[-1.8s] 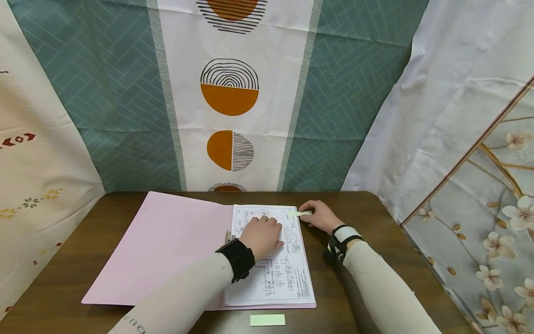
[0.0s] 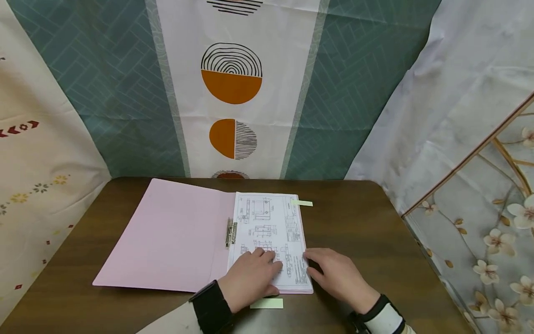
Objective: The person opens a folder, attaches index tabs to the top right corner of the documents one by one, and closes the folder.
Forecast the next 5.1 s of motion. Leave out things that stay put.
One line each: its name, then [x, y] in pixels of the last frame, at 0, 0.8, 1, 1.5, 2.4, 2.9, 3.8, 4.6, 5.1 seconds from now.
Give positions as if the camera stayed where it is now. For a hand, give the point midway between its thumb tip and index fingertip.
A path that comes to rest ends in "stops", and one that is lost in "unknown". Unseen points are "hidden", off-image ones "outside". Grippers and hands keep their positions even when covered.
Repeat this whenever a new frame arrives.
technical drawing sheet: [269, 240] [268, 238] [269, 237] [267, 237] [242, 223] [218, 223] [202, 232] [196, 235] [195, 236]
left hand: [275, 283] [273, 277] [271, 276] [266, 277] [218, 265] [193, 267] [213, 250] [238, 247] [238, 248]
right hand: [302, 265] [303, 258] [303, 253] [303, 254] [293, 271] [291, 268] stops

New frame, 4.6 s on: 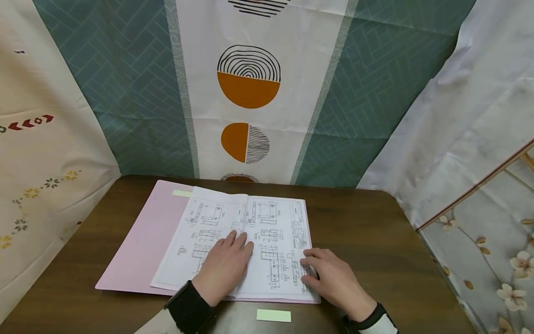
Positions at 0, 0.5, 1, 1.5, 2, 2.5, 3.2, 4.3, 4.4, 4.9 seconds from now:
green sticky tab pad: [274, 315] [274, 315] [274, 315] [274, 315] [274, 315] [274, 315] [275, 315] [276, 311] [277, 306] [283, 266]
left hand: [246, 253] [246, 254] [245, 252] [246, 249] [250, 247] [254, 251] [257, 260] [259, 261] [260, 260] [265, 264]
right hand: [299, 275] [299, 274] [297, 273] [297, 274] [294, 281] [282, 303] [277, 323] [281, 314] [281, 309] [286, 271]

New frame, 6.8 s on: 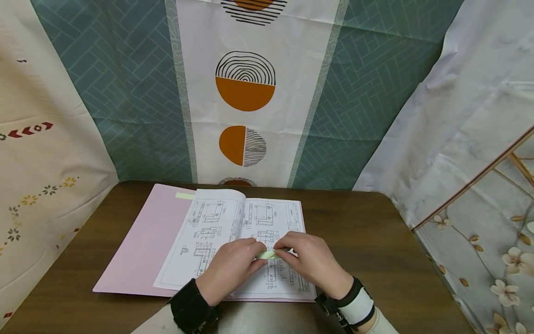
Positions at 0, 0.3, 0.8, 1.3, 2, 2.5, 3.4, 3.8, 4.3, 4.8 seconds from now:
green sticky tab pad: [268, 255] [269, 256] [269, 257] [266, 257] [267, 258] [266, 260] [267, 261] [268, 260] [264, 274] [265, 296]
green index tab: hidden hidden hidden [272, 249] [272, 255] [269, 258] [270, 259] [276, 252] [282, 246] [283, 246]
left hand: [263, 262] [263, 263] [264, 264] [263, 263] [263, 264] [262, 265] [261, 266] [260, 265] [255, 278] [256, 301]
right hand: [272, 254] [274, 254] [272, 253] [271, 253] [274, 258] [274, 260] [277, 261] [285, 254] [289, 247] [290, 248]

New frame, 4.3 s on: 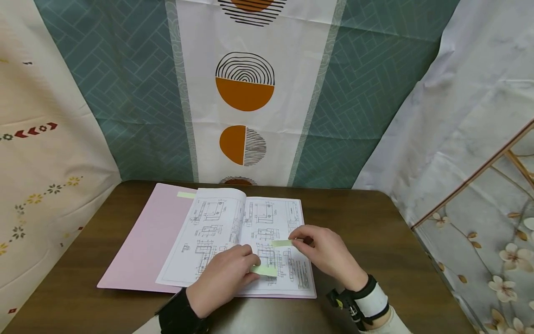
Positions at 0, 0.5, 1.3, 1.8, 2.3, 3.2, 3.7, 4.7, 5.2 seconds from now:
green sticky tab pad: [264, 271] [265, 293] [263, 308] stops
green index tab: [282, 243] [282, 244] [282, 247] [281, 246] [282, 246] [288, 236] [295, 224] [299, 207] [299, 207]
left hand: [256, 275] [256, 297] [253, 310] [253, 313] [257, 309] [257, 270] stops
right hand: [288, 245] [289, 245] [288, 248] [288, 248] [288, 247] [293, 235] [300, 223] [301, 204] [302, 204]

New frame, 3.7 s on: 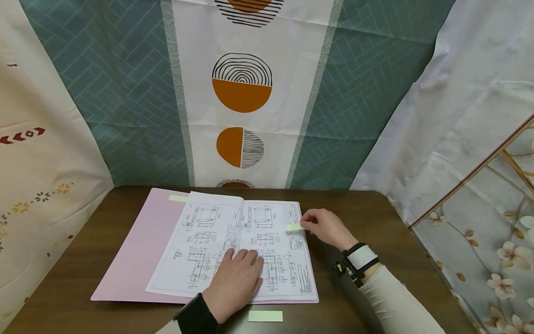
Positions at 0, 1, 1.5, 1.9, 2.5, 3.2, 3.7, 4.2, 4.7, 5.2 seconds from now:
green index tab: [295, 226] [298, 209] stops
left hand: [259, 273] [258, 269] [257, 270] [256, 271] [257, 270] [258, 270] [260, 258] [277, 235] [291, 225] [294, 223]
right hand: [299, 225] [300, 206] [301, 205] [301, 206] [298, 208] stops

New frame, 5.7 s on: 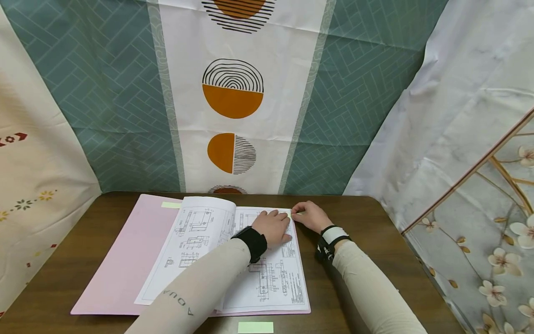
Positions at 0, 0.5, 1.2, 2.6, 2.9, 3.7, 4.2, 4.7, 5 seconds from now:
left hand: [288, 230] [287, 227] [286, 227] [283, 228] [278, 241] [271, 299] [270, 304] [266, 299] [266, 299]
right hand: [290, 217] [290, 216] [290, 216] [290, 216] [293, 219] [296, 270] [295, 286] [301, 286] [302, 286]

